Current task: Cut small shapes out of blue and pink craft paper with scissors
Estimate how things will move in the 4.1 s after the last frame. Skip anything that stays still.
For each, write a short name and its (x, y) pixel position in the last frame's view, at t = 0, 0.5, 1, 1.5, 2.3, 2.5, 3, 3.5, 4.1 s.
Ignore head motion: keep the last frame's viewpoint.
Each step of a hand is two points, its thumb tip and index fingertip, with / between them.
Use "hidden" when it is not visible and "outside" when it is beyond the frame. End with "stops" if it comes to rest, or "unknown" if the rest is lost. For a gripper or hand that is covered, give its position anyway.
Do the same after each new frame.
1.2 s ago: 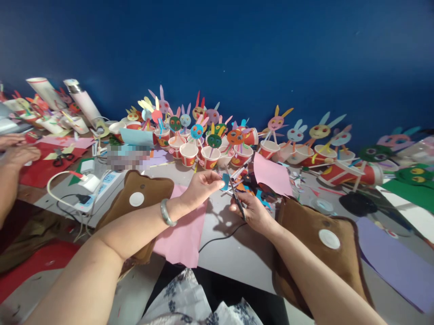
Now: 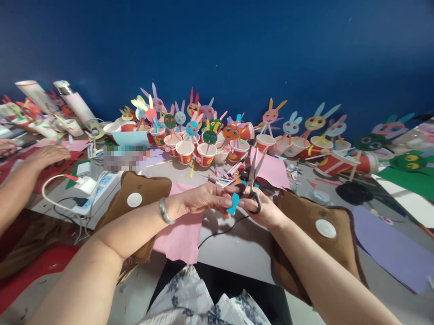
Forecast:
black-handled scissors: (251, 184) (247, 199) (242, 192) (242, 188) (242, 183) (241, 188) (231, 193) stops
small blue paper piece: (233, 204) (231, 219) (228, 209) (230, 192) (230, 188) (223, 177) stops
left hand: (235, 203)/(230, 207) (237, 218)/(231, 222) (233, 202)/(230, 205) (229, 198)/(225, 198) (231, 193)/(224, 194) (226, 180)/(220, 183) stops
right hand: (237, 202)/(228, 195) (241, 217)/(233, 214) (231, 208)/(236, 206) (230, 195)/(233, 197) (229, 192)/(235, 195) (229, 196)/(231, 195) (225, 205)/(230, 204) stops

